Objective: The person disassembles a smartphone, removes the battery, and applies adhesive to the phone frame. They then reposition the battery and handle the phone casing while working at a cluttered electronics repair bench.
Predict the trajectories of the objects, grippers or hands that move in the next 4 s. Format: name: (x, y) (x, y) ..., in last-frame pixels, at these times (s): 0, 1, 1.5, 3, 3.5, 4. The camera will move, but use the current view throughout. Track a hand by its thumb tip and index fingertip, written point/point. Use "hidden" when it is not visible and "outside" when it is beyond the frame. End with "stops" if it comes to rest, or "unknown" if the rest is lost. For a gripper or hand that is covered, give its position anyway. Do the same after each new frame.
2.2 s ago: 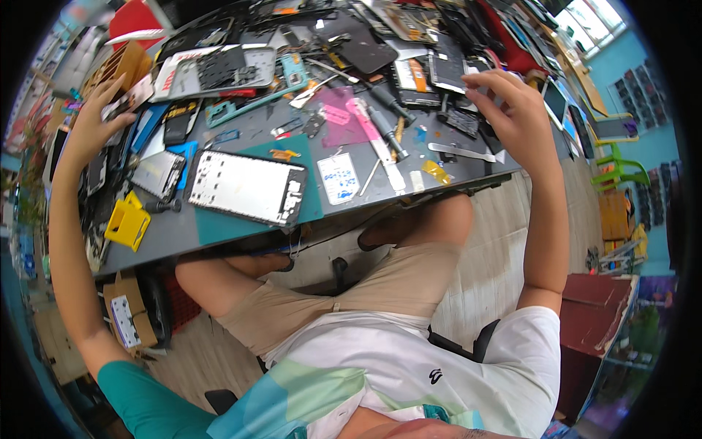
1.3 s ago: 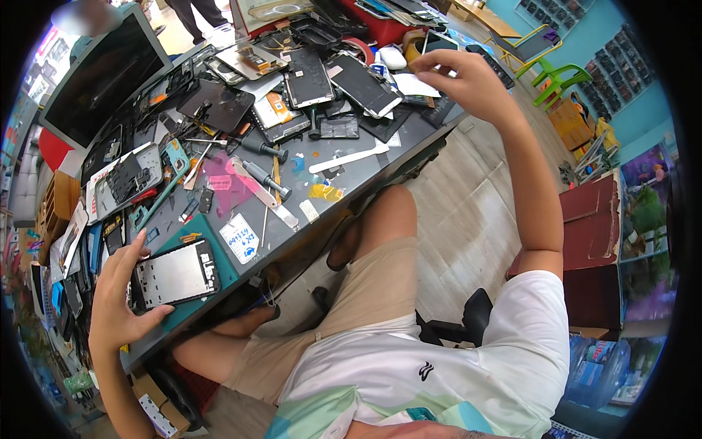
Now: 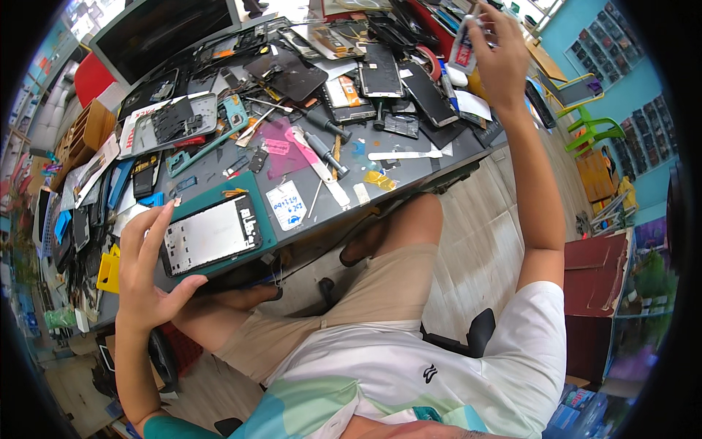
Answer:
white, blue and red glue tube: (465, 46) (252, 257) (260, 247) (236, 301) (297, 293) (294, 289)
small white glue cap with pin: hidden (213, 228) (229, 192) (168, 291) (257, 307) (257, 308)
left hand: (204, 281)/(166, 208) (258, 280)/(271, 273) (265, 288)/(286, 275) (249, 305)/(245, 287) (307, 318)/(312, 294) (278, 316)/(257, 295)
right hand: (474, 25)/(481, 5) (281, 297)/(289, 290) (282, 290)/(274, 286) (312, 350)/(252, 287) (296, 328)/(261, 274) (297, 310)/(275, 269)

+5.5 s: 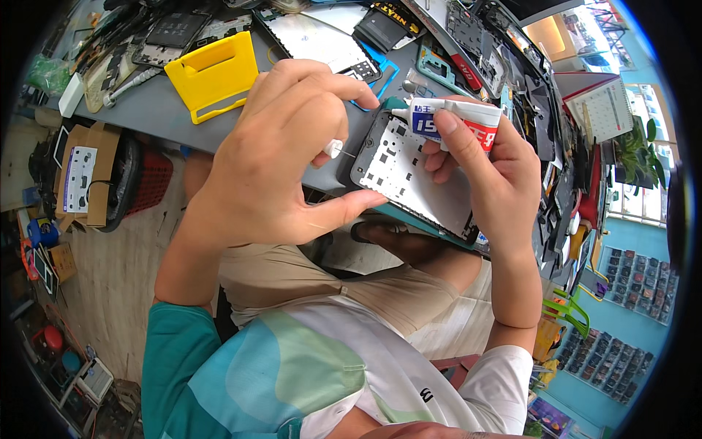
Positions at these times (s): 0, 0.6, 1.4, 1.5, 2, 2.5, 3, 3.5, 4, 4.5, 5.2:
white, blue and red glue tube: (452, 122) (450, 120) (449, 125) (450, 121) (458, 127) (467, 135) (476, 145) (486, 156) (492, 163) (499, 170) (507, 181)
small white glue cap with pin: (333, 148) (343, 149) (339, 155) (338, 150) (335, 149) (330, 148) (324, 146) (320, 144) (317, 142) stops
left hand: (357, 191)/(321, 151) (358, 202)/(376, 125) (361, 203)/(325, 160) (361, 200)/(324, 156) (360, 198)/(322, 154) (358, 197)/(323, 153) (353, 195)/(320, 152) (354, 193)/(320, 152) (359, 194)/(318, 152) (362, 194)/(318, 149) (360, 194)/(313, 148)
right hand: (443, 119)/(433, 114) (436, 119)/(431, 107) (436, 124)/(434, 106) (438, 122)/(434, 103) (447, 125)/(442, 110) (456, 132)/(452, 118) (468, 142)/(463, 124) (477, 152)/(474, 135) (483, 160)/(482, 141) (491, 168)/(488, 150) (501, 179)/(496, 164)

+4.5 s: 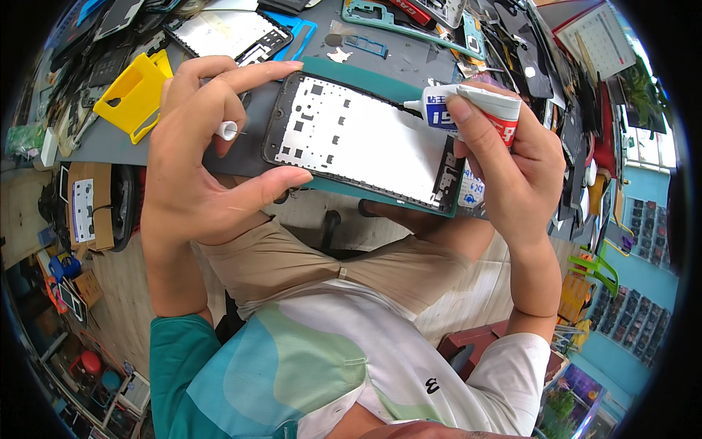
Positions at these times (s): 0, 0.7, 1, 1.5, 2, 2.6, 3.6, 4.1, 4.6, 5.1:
white, blue and red glue tube: (469, 112) (485, 125) (495, 132) (504, 141) (513, 152) (511, 172) (503, 194) (501, 207) (495, 224) (491, 237)
right hand: (455, 110)/(452, 90) (475, 123)/(469, 107) (483, 130)/(478, 115) (492, 135)/(490, 120) (502, 151)/(501, 127) (494, 170)/(510, 146) (491, 190)/(503, 170) (487, 204)/(500, 183) (480, 224)/(499, 197) (477, 237)/(490, 217)

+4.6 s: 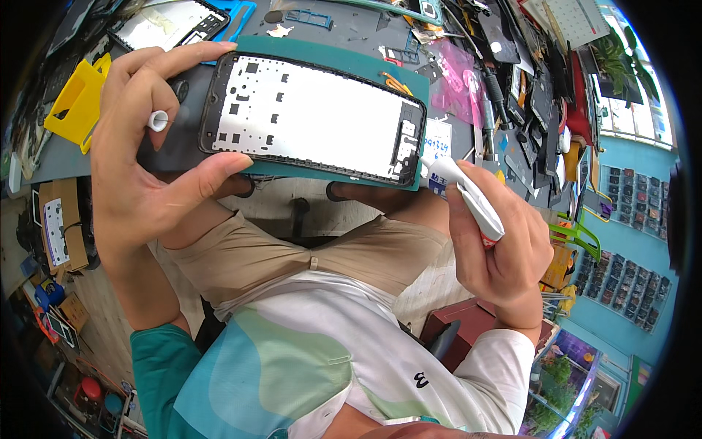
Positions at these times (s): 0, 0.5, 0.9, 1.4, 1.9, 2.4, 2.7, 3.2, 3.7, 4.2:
white, blue and red glue tube: (466, 195) (462, 210) (466, 216) (470, 206) (458, 195) (443, 187) (437, 180) (353, 47) (307, 41) (303, 38)
small white glue cap with pin: (158, 121) (158, 120) (158, 119) (158, 118) (160, 118) (165, 116) (165, 118) (171, 113) (179, 116) (178, 115)
black phone frame with silver plate: (314, 117) (313, 117) (314, 117) (313, 118) (312, 116) (312, 114) (307, 114) (288, 121) (279, 122) (278, 122)
left hand: (240, 162)/(158, 135) (238, 161)/(158, 134) (237, 161)/(159, 135) (232, 159)/(157, 135) (230, 157)/(159, 133) (234, 156)/(159, 133) (236, 159)/(159, 133) (229, 159)/(160, 130) (224, 162)/(156, 136) (223, 162)/(157, 135)
right hand: (449, 197)/(467, 165) (447, 211)/(459, 188) (449, 218)/(455, 193) (452, 206)/(454, 183) (437, 195)/(439, 175) (420, 191)/(421, 167) (419, 184)/(415, 158) (336, 44)/(327, 41) (280, 45)/(289, 46) (276, 42)/(283, 42)

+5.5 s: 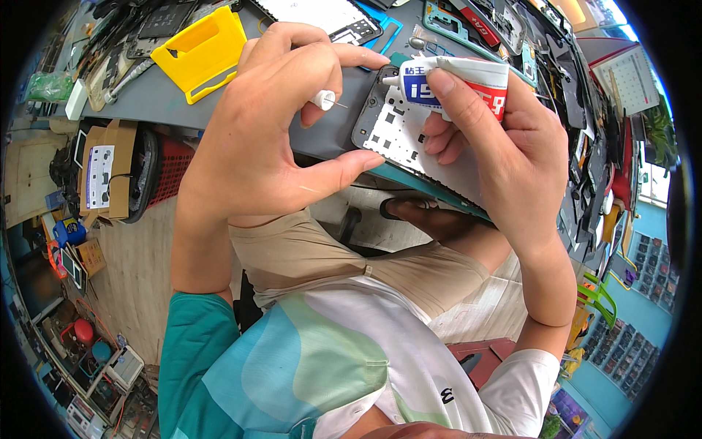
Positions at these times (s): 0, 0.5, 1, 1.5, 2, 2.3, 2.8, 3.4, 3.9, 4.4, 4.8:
white, blue and red glue tube: (452, 86) (451, 88) (449, 91) (448, 93) (447, 96) (446, 97) (444, 101) (441, 106) (439, 109) (437, 111) (434, 114)
left hand: (352, 158)/(308, 113) (353, 157)/(309, 113) (354, 158)/(305, 114) (353, 159)/(306, 113) (354, 158)/(305, 114) (353, 157)/(307, 114) (352, 156)/(305, 114) (352, 159)/(307, 114) (340, 156)/(309, 114) (327, 151)/(310, 112) (322, 151)/(305, 112)

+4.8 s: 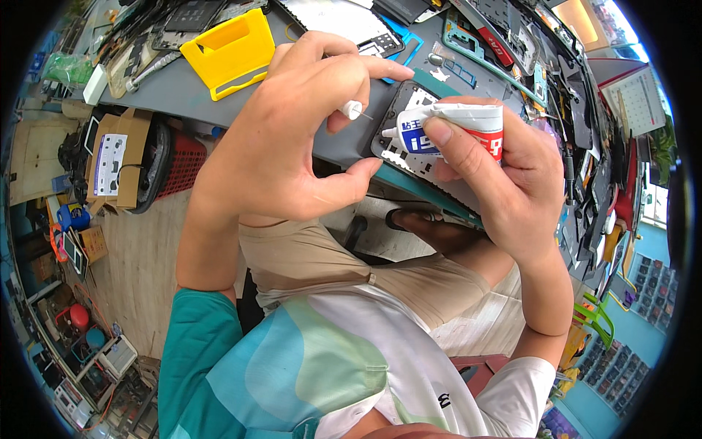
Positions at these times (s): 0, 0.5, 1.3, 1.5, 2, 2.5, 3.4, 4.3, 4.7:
white, blue and red glue tube: (450, 130) (448, 134) (444, 142) (444, 143) (443, 148) (447, 151) (457, 165) (473, 173) (483, 181)
small white glue cap with pin: (352, 110) (352, 109) (352, 108) (351, 108) (351, 109) (349, 106) (347, 113) (337, 105) (332, 104)
right hand: (433, 135)/(431, 113) (432, 141)/(429, 118) (428, 148)/(424, 126) (430, 150)/(425, 130) (427, 152)/(425, 133) (432, 157)/(429, 138) (444, 171)/(440, 151) (465, 176)/(458, 164) (476, 183)/(468, 170)

